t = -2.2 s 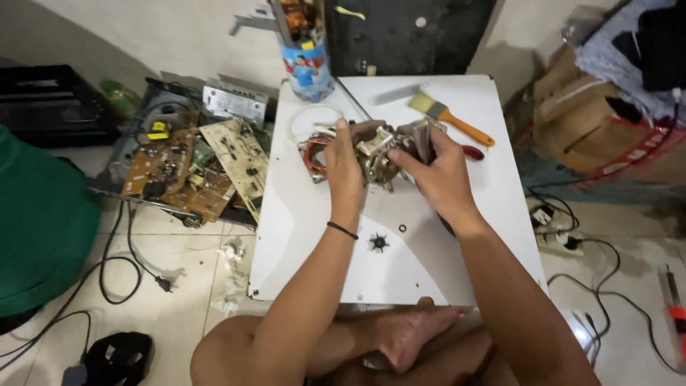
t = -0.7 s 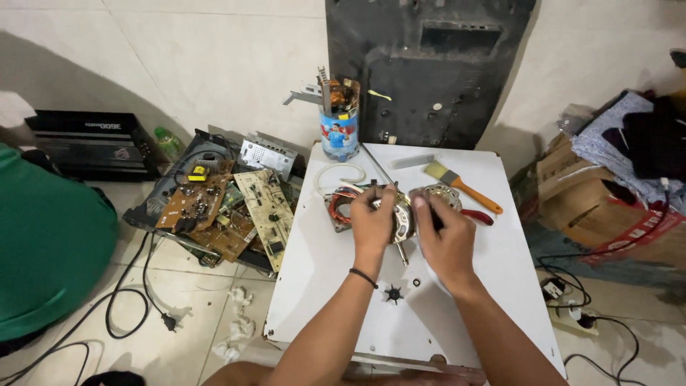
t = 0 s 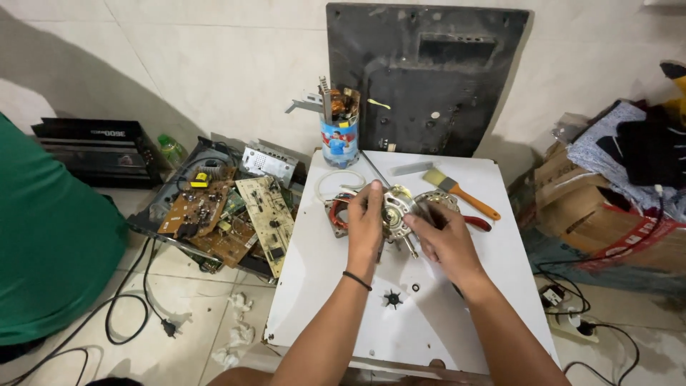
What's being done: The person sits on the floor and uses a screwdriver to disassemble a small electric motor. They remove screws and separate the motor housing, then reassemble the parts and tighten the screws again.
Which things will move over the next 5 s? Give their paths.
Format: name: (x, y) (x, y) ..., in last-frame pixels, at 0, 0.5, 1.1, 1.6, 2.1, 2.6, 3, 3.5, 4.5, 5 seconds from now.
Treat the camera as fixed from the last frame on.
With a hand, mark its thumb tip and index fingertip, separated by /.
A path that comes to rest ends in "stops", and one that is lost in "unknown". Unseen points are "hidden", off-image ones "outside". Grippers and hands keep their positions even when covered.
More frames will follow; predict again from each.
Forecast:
metal motor end cover: (394, 211) (409, 210) stops
folded dark sandpaper: (426, 216) (438, 203) (442, 204) (446, 198) (445, 199) (442, 198) (444, 198) stops
left hand: (377, 180)/(390, 200) (398, 188)/(404, 197) (399, 190)/(404, 197) (415, 215)/(404, 189) (411, 215)/(403, 188) (407, 202)/(403, 187) (407, 201)/(404, 188) (407, 215)/(405, 188) (405, 217)/(401, 194) (400, 202)/(403, 191)
right hand: (406, 216)/(420, 231) (420, 202)/(426, 216) (424, 205)/(431, 212) (431, 199)/(438, 206) (428, 198)/(436, 207) (426, 200)/(434, 210) stops

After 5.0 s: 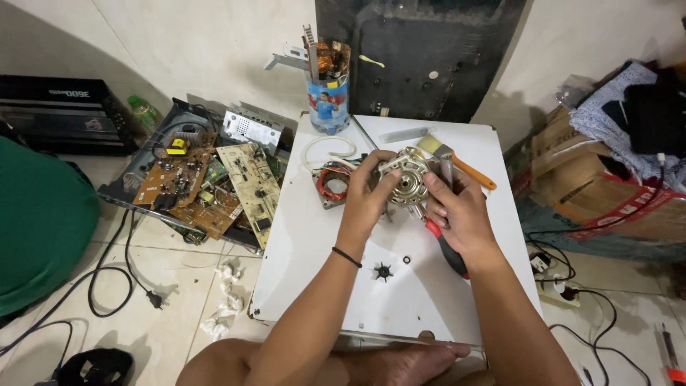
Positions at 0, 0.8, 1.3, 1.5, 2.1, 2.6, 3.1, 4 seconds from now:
metal motor end cover: (405, 179) (395, 166) (398, 166) (399, 168) (395, 167) (401, 170) (400, 173) (399, 166)
folded dark sandpaper: (446, 173) (425, 177) (441, 166) (441, 167) (423, 192) (430, 188) (430, 189) (420, 196)
left hand: (397, 172)/(401, 159) (396, 165)/(385, 151) (397, 166)/(385, 152) (401, 167)/(388, 154) (398, 166)/(384, 151) (407, 169)/(392, 156) (406, 171)/(393, 158) (401, 164)/(385, 153)
right hand: (426, 172)/(430, 181) (425, 174)/(429, 169) (433, 168)/(445, 173) (431, 169)/(444, 175) (406, 179)/(418, 184) (415, 175)/(428, 183) (416, 174)/(425, 182) (409, 182)/(421, 190)

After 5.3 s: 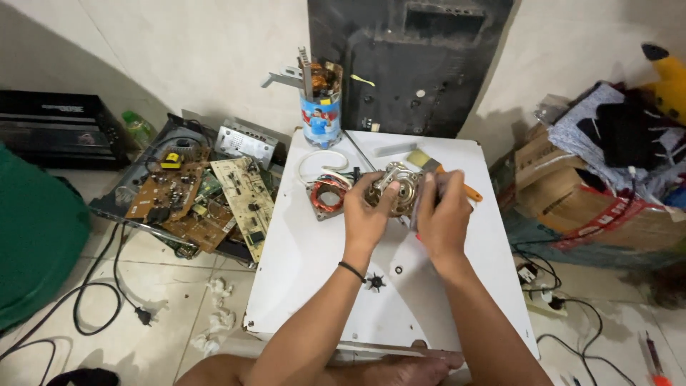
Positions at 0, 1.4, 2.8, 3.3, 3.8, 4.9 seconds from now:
metal motor end cover: (394, 191) (399, 190) (355, 184) (401, 193) (418, 196) (395, 191)
folded dark sandpaper: (422, 195) (426, 195) (410, 166) (441, 175) (448, 184) (422, 197)
left hand: (396, 184)/(389, 174) (397, 184)/(391, 173) (346, 188)/(337, 175) (396, 198)/(395, 187) (417, 194)/(410, 184) (400, 189)/(391, 178)
right hand: (426, 178)/(434, 185) (423, 183)/(430, 192) (401, 176)/(409, 163) (443, 185)/(447, 183) (451, 193)/(458, 190) (414, 184)/(427, 194)

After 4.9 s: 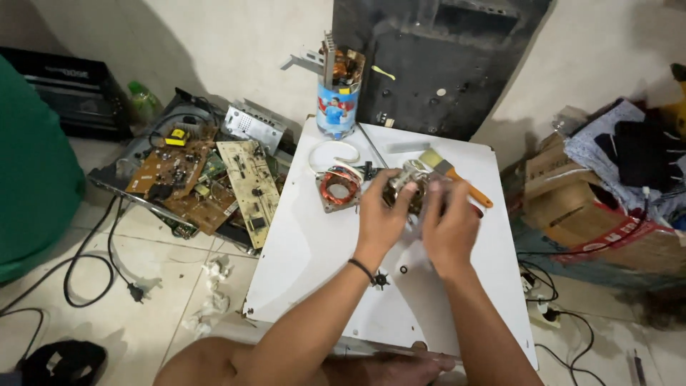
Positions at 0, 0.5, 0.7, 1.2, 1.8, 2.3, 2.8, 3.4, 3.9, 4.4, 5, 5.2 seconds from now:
metal motor end cover: (408, 187) (421, 189) (424, 189) (432, 187) (425, 180) (425, 185) (432, 190) (435, 191) (437, 193) (440, 182) (427, 185) (427, 185)
folded dark sandpaper: (435, 196) (442, 205) (452, 199) (475, 195) (480, 187) (470, 196) (473, 197) (481, 193) (481, 197) (470, 203) (458, 210) (460, 210)
left hand: (413, 185)/(405, 172) (426, 186)/(419, 176) (428, 187)/(424, 176) (429, 184)/(424, 173) (415, 172)/(412, 163) (407, 169)/(413, 165) (424, 178)/(427, 170) (436, 198)/(431, 171) (432, 202)/(433, 172) (427, 174)/(422, 161) (414, 196)/(416, 163) (419, 190)/(418, 158)
right hand: (429, 182)/(441, 194) (434, 194)/(445, 201) (443, 190)/(453, 199) (489, 180)/(491, 187) (453, 185)/(460, 188) (442, 199)/(450, 202) (444, 196)/(456, 206) (445, 200)/(464, 208) (443, 206)/(458, 204) (443, 210)/(458, 197) (430, 219)/(438, 201) (429, 215)/(436, 195)

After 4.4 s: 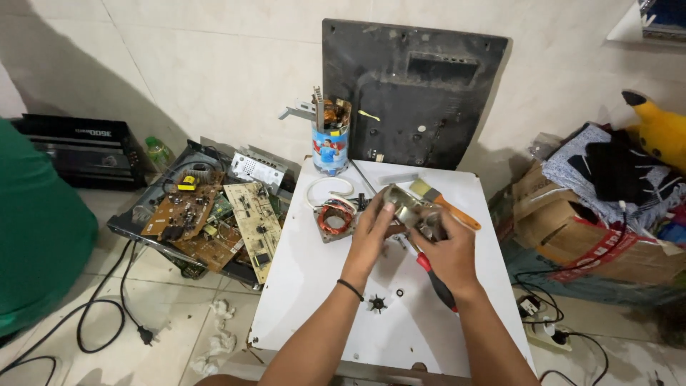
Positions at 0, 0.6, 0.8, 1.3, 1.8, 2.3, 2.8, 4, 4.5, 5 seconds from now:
metal motor end cover: (405, 207) (395, 211) (394, 211) (402, 218) (400, 219) (398, 220) (397, 216) stops
folded dark sandpaper: (434, 224) (425, 231) (424, 231) (423, 226) (421, 229) (418, 233) (423, 231) (420, 221) (414, 219) (413, 216)
left hand: (390, 201)/(389, 190) (386, 223)/(385, 193) (388, 216)/(385, 188) (399, 220)/(402, 191) (402, 224)/(404, 192) (399, 226)/(404, 195) (398, 219)/(400, 190) (396, 215)/(398, 188) (393, 212)/(393, 185) (394, 212)/(392, 185)
right hand: (412, 233)/(423, 219) (401, 242)/(405, 224) (398, 238)/(401, 219) (404, 231)/(411, 208) (403, 233)/(410, 213) (402, 235)/(406, 216) (397, 229)/(407, 210) (408, 224)/(416, 223) (411, 215)/(418, 216) (412, 218)/(433, 185)

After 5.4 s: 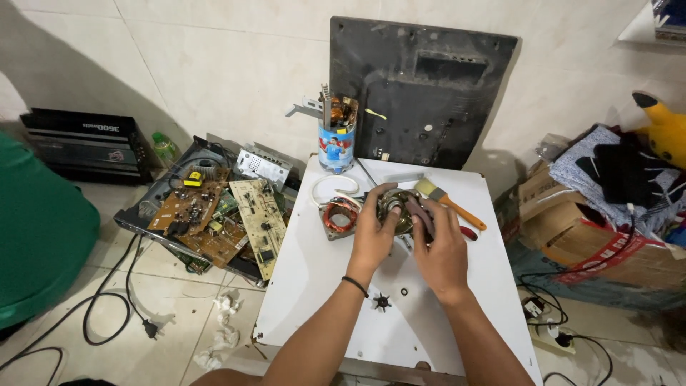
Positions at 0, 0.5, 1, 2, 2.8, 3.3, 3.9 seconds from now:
folded dark sandpaper: (419, 214) (414, 212) (412, 217) (415, 224) (415, 221) (409, 232) (411, 232)
left hand: (397, 209)/(395, 183) (401, 212)/(401, 186) (399, 211)/(404, 186) (398, 215)/(406, 191) stops
right hand: (416, 219)/(422, 203) (412, 217)/(411, 214) (407, 229)/(413, 224) (411, 234)/(411, 226) (418, 221)/(419, 218) (400, 233)/(400, 233) (403, 234)/(404, 232)

